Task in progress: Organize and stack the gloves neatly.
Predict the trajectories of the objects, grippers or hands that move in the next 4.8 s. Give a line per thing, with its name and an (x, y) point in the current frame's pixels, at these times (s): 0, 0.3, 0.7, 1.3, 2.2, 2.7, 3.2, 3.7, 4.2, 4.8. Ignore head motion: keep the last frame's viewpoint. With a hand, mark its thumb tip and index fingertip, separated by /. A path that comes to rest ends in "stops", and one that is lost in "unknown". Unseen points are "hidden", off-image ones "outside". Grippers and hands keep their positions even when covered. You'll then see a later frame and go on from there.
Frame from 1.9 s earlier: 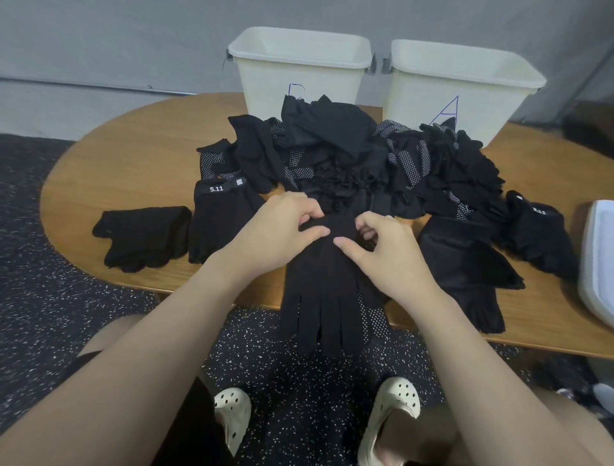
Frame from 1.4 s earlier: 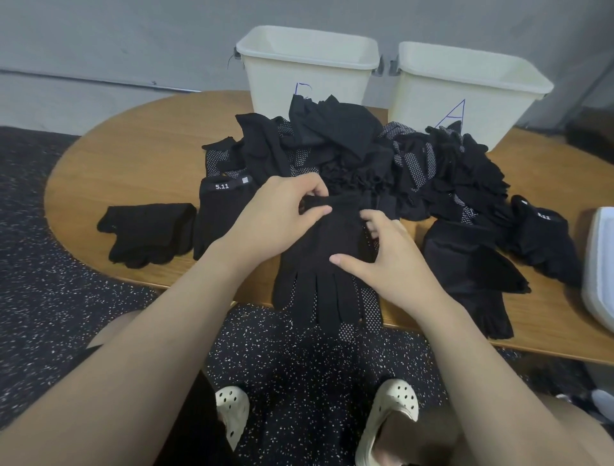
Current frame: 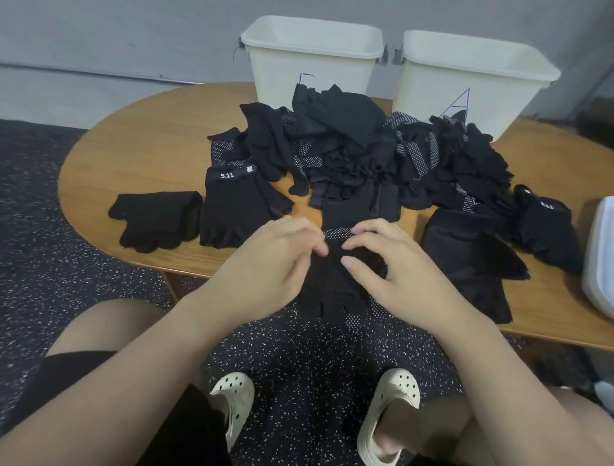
black full-finger glove: (333, 276) (334, 272) (333, 270) (333, 281) (307, 213) (197, 197) (163, 205) (173, 214) (176, 211) (149, 215)
left hand: (305, 250)/(323, 252) (328, 277)/(329, 231) (320, 280)/(319, 237) (330, 265)/(321, 259) (285, 206)/(293, 188) (152, 177)/(157, 174) (117, 187)/(126, 190) (120, 191)/(105, 178) (153, 207)/(147, 181) (216, 192)/(206, 154)
right hand: (347, 257)/(342, 249) (343, 273)/(339, 230) (342, 278)/(357, 227) (341, 279)/(350, 229) (321, 218)/(321, 195) (200, 195)/(203, 180) (161, 203)/(173, 199) (176, 200)/(187, 180) (163, 222)/(169, 186) (273, 207)/(275, 180)

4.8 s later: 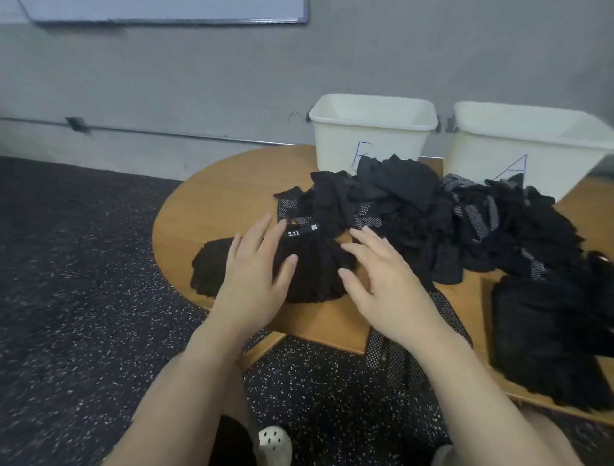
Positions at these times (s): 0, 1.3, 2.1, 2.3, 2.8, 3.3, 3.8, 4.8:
black fingerless glove: (405, 180) (414, 184) (418, 194) (414, 264) (423, 280) (430, 283) (463, 289) (508, 309)
left hand: (290, 251)/(283, 218) (403, 201)/(410, 188) (422, 164)/(425, 171) (412, 235)/(416, 243) (394, 283)/(400, 279) (397, 272)/(401, 263) (456, 311)/(462, 294) (506, 303)/(509, 290)
right hand: (342, 267)/(341, 241) (450, 261)/(444, 263) (445, 259)/(492, 215) (420, 288)/(443, 245) (462, 267)/(442, 271) (509, 262)/(467, 260) (529, 275)/(509, 257) (606, 305)/(593, 310)

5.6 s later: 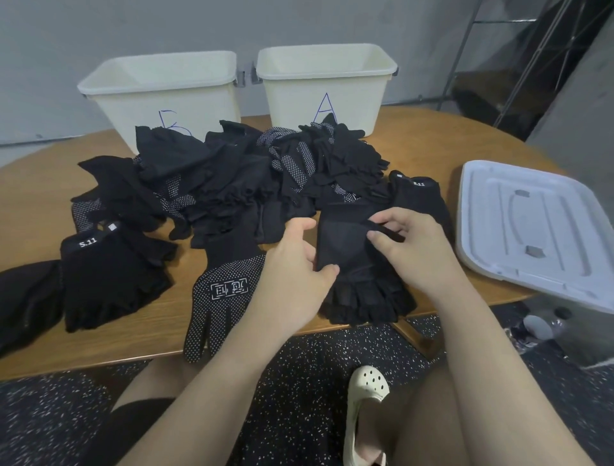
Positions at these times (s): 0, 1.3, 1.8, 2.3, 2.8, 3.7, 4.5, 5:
black fingerless glove: (355, 255) (367, 251) (375, 239) stops
black fingerless 5.11 glove: (251, 219) (251, 219) (251, 219) (251, 219) (238, 229) (246, 227) (280, 226) (279, 249)
left hand: (336, 262)/(316, 220) (359, 282)/(342, 227) (215, 253)/(214, 225) (218, 257)/(213, 238) (194, 235)/(192, 235) (236, 294)/(236, 258) (224, 259)/(228, 239) (244, 240)/(244, 217)
right hand: (370, 232)/(367, 223) (392, 241)/(390, 226) (281, 234)/(278, 230) (241, 243)/(255, 233) (261, 234)/(260, 230) (262, 218)/(277, 222) (299, 206)/(299, 199) (296, 214)/(291, 211)

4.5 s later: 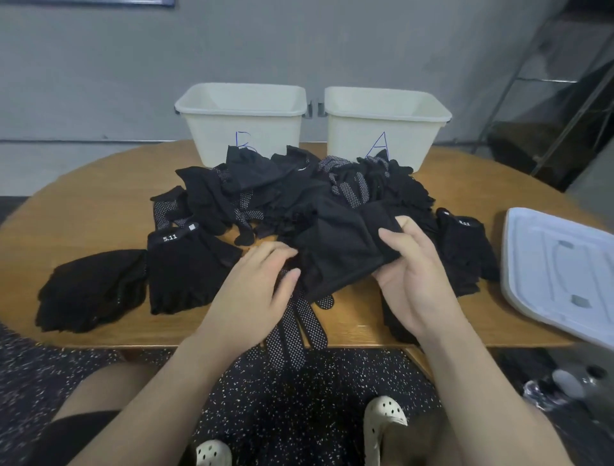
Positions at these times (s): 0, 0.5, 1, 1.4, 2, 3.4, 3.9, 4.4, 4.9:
black fingerless glove: (457, 274) (457, 274) (457, 274) hidden hidden hidden hidden hidden (387, 299)
black fingerless 5.11 glove: (341, 246) (341, 266) (335, 252) (386, 257) (418, 276) (412, 279) (416, 284) (417, 285) (427, 272)
left hand: (295, 268)/(296, 251) (326, 254)/(322, 234) (333, 241)/(333, 226) (357, 258)/(369, 239) (406, 263)/(403, 271) (389, 247)/(400, 236) (409, 211)/(408, 239) (416, 230)/(415, 246) (417, 222)/(422, 211)
right hand: (375, 230)/(373, 225) (375, 237)/(371, 234) (373, 234)/(369, 249) (407, 239)/(389, 235) (440, 253)/(434, 234) (434, 242)/(436, 255) (432, 250)/(447, 260) (433, 249)/(429, 251) (448, 233)/(437, 245)

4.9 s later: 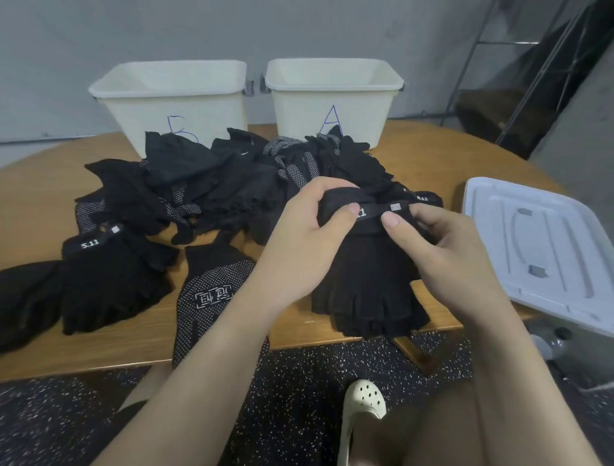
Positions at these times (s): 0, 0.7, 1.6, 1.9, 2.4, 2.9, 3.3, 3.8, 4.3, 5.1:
black fingerless glove: (323, 293) (80, 367) hidden hidden hidden hidden hidden hidden hidden hidden
black fingerless 5.11 glove: (369, 258) (49, 326) (28, 273) (51, 273) (47, 272) (32, 276) (57, 276) (26, 282) stops
black glove with white grip dots: (128, 192) (128, 192) (128, 192) (128, 192) (128, 192) (128, 192) (128, 192) (128, 192) (137, 194) (174, 268)
left hand: (352, 203)/(359, 189) (155, 226)/(163, 221) (57, 230)/(50, 237) (71, 243)/(60, 257) (71, 243)/(59, 255) (73, 269)/(78, 226) (104, 273)/(88, 235) (95, 259)/(94, 225) (90, 260)/(103, 230) (100, 278)/(127, 248)
right hand: (386, 213)/(379, 227) (170, 233)/(167, 242) (116, 228)/(129, 239) (119, 233)/(139, 227) (128, 227)/(137, 234) (112, 264)/(97, 237) (125, 271)/(123, 227) (111, 229)/(111, 193) (116, 178)/(125, 179) (174, 224)/(161, 213)

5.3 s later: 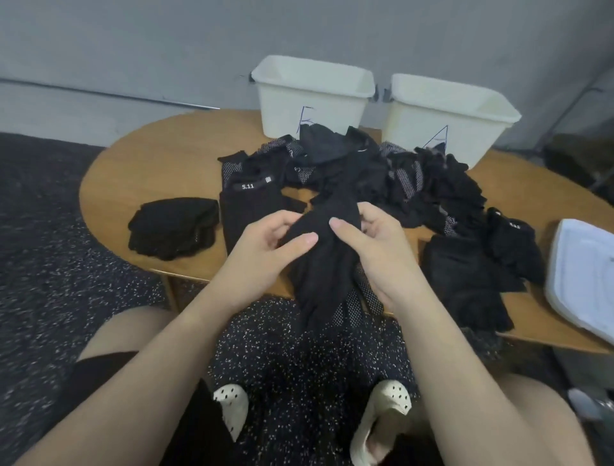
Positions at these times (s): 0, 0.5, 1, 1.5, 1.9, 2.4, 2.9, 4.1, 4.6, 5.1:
black glove with white grip dots: (324, 258) (324, 260) (341, 252) (327, 253) (338, 265) (334, 261) (334, 264) (353, 269) stops
black fingerless glove: (401, 212) (401, 212) (401, 212) (401, 212) (401, 212) (401, 212) (401, 212) (401, 212) (382, 216) (414, 220)
left hand: (314, 236)/(316, 230) (307, 236)/(311, 238) (361, 265)/(350, 214) (309, 213)/(317, 243) (328, 236)/(331, 245) (324, 227)/(311, 240) (321, 232)/(313, 223) (370, 294)/(354, 237) (368, 293)/(354, 238) (371, 288)/(356, 235)
right hand: (333, 222)/(330, 219) (360, 234)/(372, 233) (353, 236)/(348, 228) (345, 242)/(342, 220) (358, 245)/(349, 250) (361, 245)/(360, 251) (358, 250)/(367, 252) (373, 237)/(379, 221) (379, 215)/(375, 211) (438, 203)/(431, 213)

